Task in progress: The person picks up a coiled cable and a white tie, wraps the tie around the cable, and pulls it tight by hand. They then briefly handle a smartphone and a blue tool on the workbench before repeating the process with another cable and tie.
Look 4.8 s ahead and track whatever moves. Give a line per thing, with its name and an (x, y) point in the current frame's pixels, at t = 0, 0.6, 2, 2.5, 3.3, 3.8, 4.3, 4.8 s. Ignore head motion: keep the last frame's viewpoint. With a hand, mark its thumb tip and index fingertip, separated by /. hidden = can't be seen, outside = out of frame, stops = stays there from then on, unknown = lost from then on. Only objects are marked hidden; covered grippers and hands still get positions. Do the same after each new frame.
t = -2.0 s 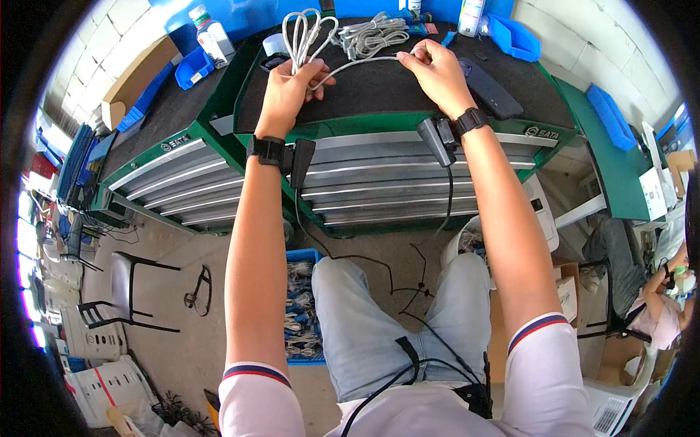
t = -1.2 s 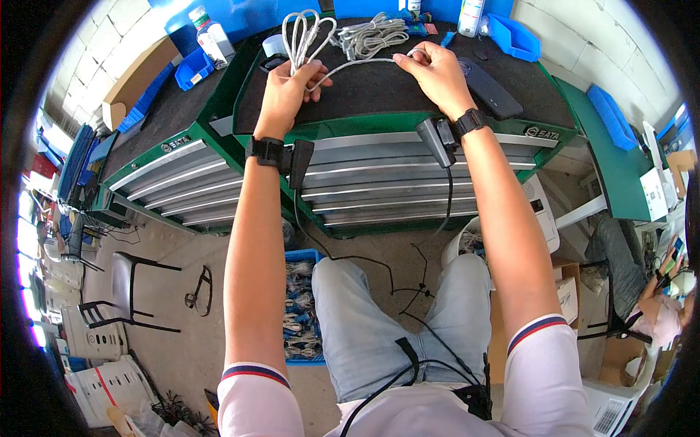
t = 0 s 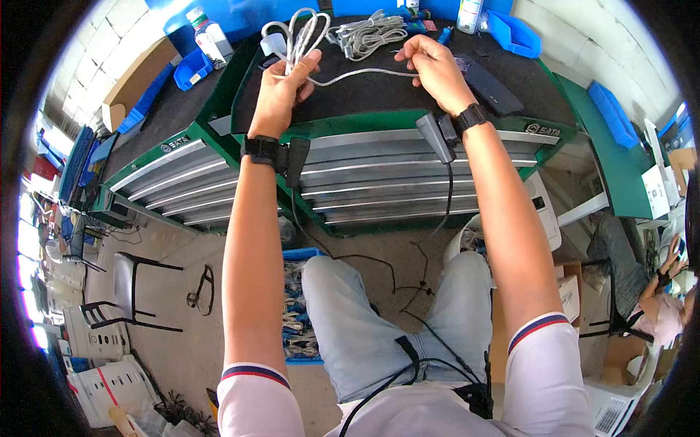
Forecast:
left hand: (314, 55)/(312, 73) (328, 54)/(318, 77) (314, 55)/(303, 70) (316, 57)/(305, 70) (318, 59)/(317, 73) (309, 55)/(309, 70) stops
right hand: (411, 55)/(403, 56) (367, 85)/(368, 83) (392, 60)/(381, 56) (370, 80)/(374, 73) (395, 46)/(388, 60) (392, 50)/(400, 67) stops

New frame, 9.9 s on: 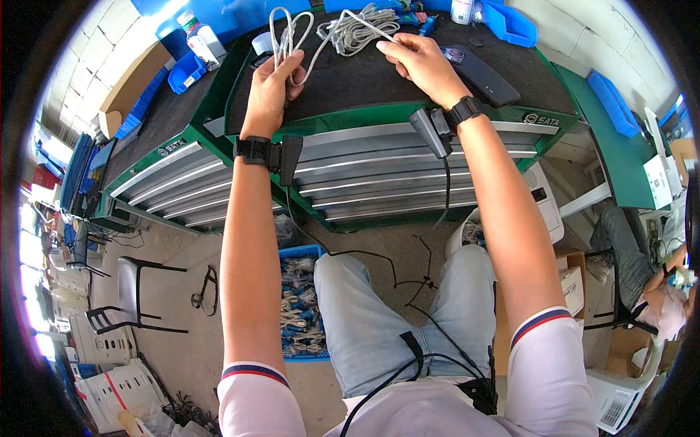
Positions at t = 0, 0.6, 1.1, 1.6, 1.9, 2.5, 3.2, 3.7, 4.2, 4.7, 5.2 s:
right hand: (380, 44)/(395, 64) (379, 48)/(399, 65) (378, 47)/(398, 65) (391, 33)/(402, 59) (395, 32)/(403, 60) (394, 35)/(400, 61) (382, 45)/(396, 61) stops

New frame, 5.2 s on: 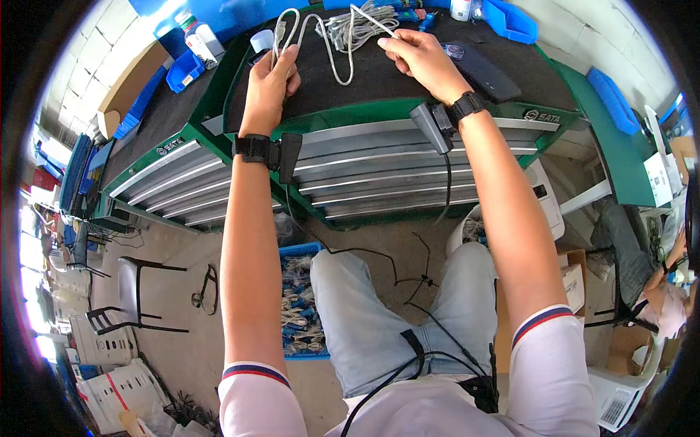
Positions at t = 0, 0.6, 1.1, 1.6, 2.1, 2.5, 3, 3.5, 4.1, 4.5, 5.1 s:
grey coiled cable with blue plug: (288, 36) (289, 36) (290, 34) (290, 33) (290, 33) (291, 33) (291, 34) (291, 33) (291, 33) (307, 38) (345, 56)
right hand: (381, 41)/(396, 60) (381, 41)/(395, 60) (397, 26)/(399, 55) (406, 22)/(401, 54) (410, 18)/(399, 52) (404, 21)/(396, 52) (379, 40)/(388, 60) (399, 27)/(393, 53) (397, 28)/(393, 54) (371, 47)/(375, 60) (386, 39)/(379, 46)

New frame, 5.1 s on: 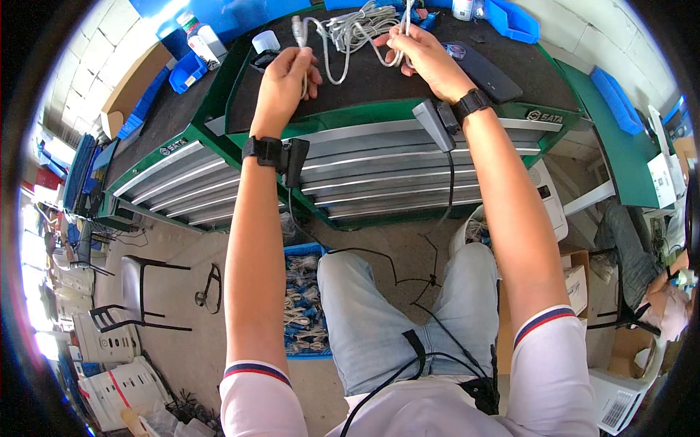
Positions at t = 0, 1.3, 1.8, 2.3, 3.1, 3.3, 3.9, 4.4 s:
grey coiled cable with blue plug: (346, 57) (361, 51) (402, 43) (414, 48) (397, 50) (389, 49) (386, 42) (327, 26)
left hand: (313, 52)/(319, 64) (310, 69)/(309, 75) (309, 49)/(328, 69) (283, 45)/(309, 63) (282, 45)/(297, 64) (295, 44)/(316, 61) (408, 76)/(375, 47) (334, 34)/(342, 49)
right hand: (386, 40)/(379, 46) (373, 53)/(371, 43) (401, 26)/(378, 19) (408, 19)/(409, 48) (392, 35)/(385, 43) (382, 40)/(367, 42) (378, 34)/(365, 36) (377, 48)/(376, 61)

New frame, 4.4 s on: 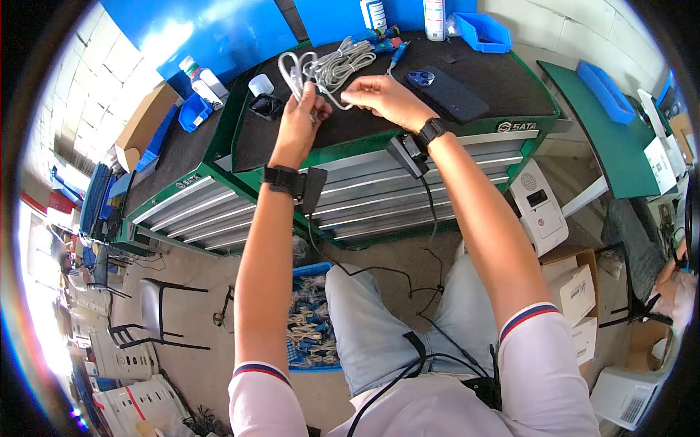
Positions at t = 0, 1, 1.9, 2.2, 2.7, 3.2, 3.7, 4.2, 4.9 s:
grey coiled cable with blue plug: (303, 79) (292, 91) (257, 97) (248, 102) (265, 98) (287, 96) (286, 97) (296, 101) (269, 101)
thin white tie: hidden (340, 86) hidden hidden hidden hidden hidden hidden (348, 100)
left hand: (310, 85)/(319, 96) (309, 104)/(300, 119) (279, 100)/(283, 111) (266, 101)/(272, 111) (282, 101)/(289, 109) (309, 116)/(303, 111) (304, 111)/(305, 119) (310, 116)/(306, 123) (261, 101)/(279, 116)
right hand: (345, 94)/(348, 104) (337, 91)/(343, 104) (315, 125)/(316, 119) (336, 111)/(338, 107) (334, 117)/(342, 110) (314, 115)/(324, 114) (321, 94)/(305, 67) (310, 101)/(288, 76) (366, 113)/(371, 94)

